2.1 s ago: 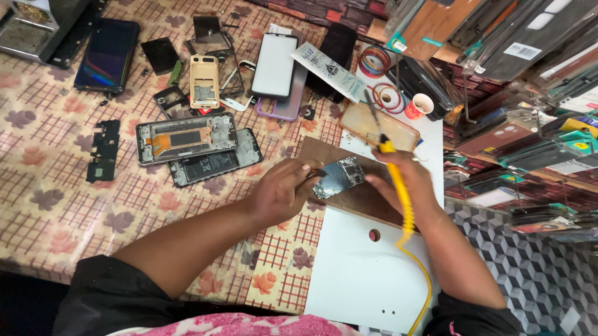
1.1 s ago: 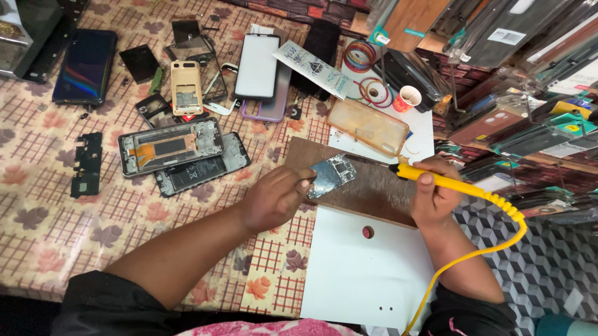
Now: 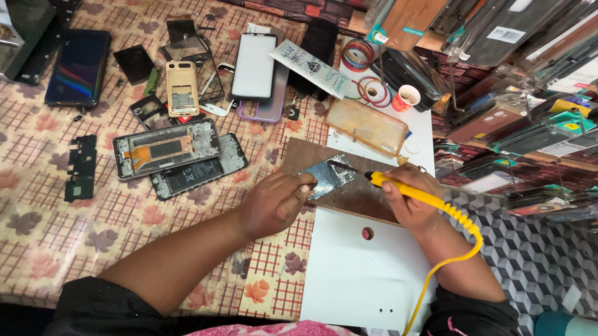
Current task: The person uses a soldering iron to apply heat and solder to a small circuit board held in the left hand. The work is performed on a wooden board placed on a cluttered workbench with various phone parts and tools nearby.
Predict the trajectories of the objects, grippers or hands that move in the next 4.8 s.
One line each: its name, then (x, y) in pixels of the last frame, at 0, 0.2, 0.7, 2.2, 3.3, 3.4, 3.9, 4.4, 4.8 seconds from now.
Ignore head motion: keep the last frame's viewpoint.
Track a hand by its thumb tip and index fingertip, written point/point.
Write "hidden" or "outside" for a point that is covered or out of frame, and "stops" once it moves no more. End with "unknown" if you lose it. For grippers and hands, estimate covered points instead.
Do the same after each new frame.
yellow soldering iron: (397, 186) (393, 187) (397, 182) (408, 170) stops
right hand: (385, 180)/(390, 173) (381, 182)/(387, 175) (388, 175)/(390, 172) (403, 163)/(400, 162) stops

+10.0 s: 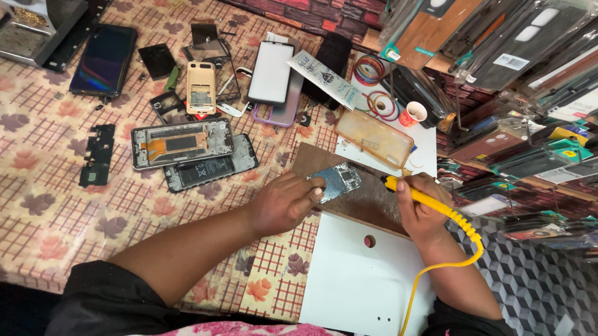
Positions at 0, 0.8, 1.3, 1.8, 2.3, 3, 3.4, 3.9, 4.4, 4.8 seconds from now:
right hand: (401, 179)/(406, 182) (400, 181)/(405, 183) (400, 180)/(407, 183) (399, 182)/(405, 184) (398, 181)/(403, 185) (400, 182)/(401, 182) (397, 184)/(399, 181) (394, 185)/(396, 181) (389, 188)/(394, 183) (392, 189)/(398, 186)

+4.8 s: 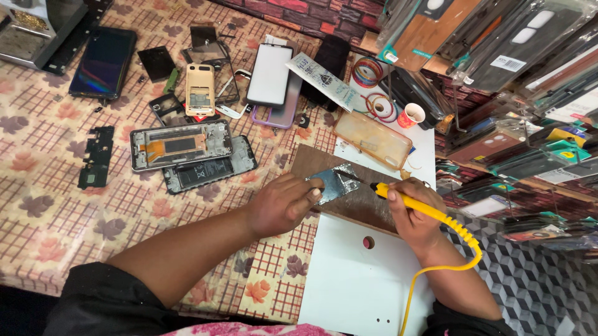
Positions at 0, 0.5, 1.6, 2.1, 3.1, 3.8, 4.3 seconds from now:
yellow soldering iron: (399, 198) (400, 199) (399, 202) (400, 202) (404, 198) (397, 205) (410, 192)
right hand: (391, 190)/(396, 187) (392, 190)/(397, 188) (390, 192)/(397, 192) (392, 193)/(397, 192) (395, 192)/(399, 189) (387, 196)/(393, 194) (405, 183)/(401, 183)

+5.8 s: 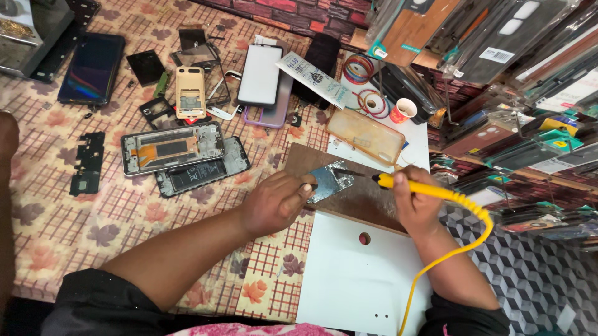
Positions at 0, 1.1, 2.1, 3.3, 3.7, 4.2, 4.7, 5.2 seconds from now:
yellow soldering iron: (405, 185) (417, 168) (425, 168) (415, 176) (414, 178) (411, 182) (410, 183) (418, 181)
right hand: (398, 176)/(396, 178) (418, 156)/(409, 163) (431, 156)/(421, 161) (416, 164)/(410, 169) (413, 166)/(409, 172) (410, 170)/(406, 176) (409, 172)/(406, 176) (420, 171)/(416, 173)

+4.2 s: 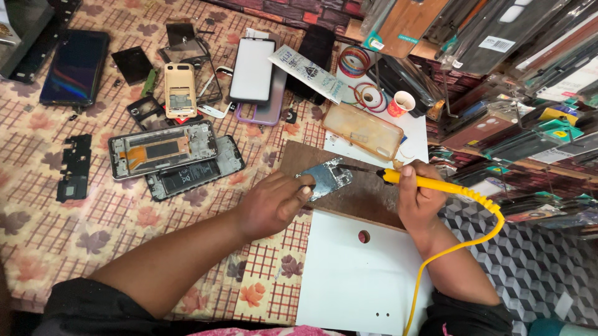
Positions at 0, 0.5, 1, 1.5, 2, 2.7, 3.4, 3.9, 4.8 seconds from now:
yellow soldering iron: (408, 179) (408, 180) (416, 178) (415, 176) (411, 178) (409, 180) (401, 194) (406, 185) (416, 180)
right hand: (407, 168)/(404, 173) (407, 169)/(403, 174) (417, 168)/(413, 170) (413, 164)/(409, 169) (409, 165)/(403, 171) (407, 167)/(404, 175) (392, 179)/(397, 183) (393, 170)/(402, 177) (405, 175)/(405, 170)

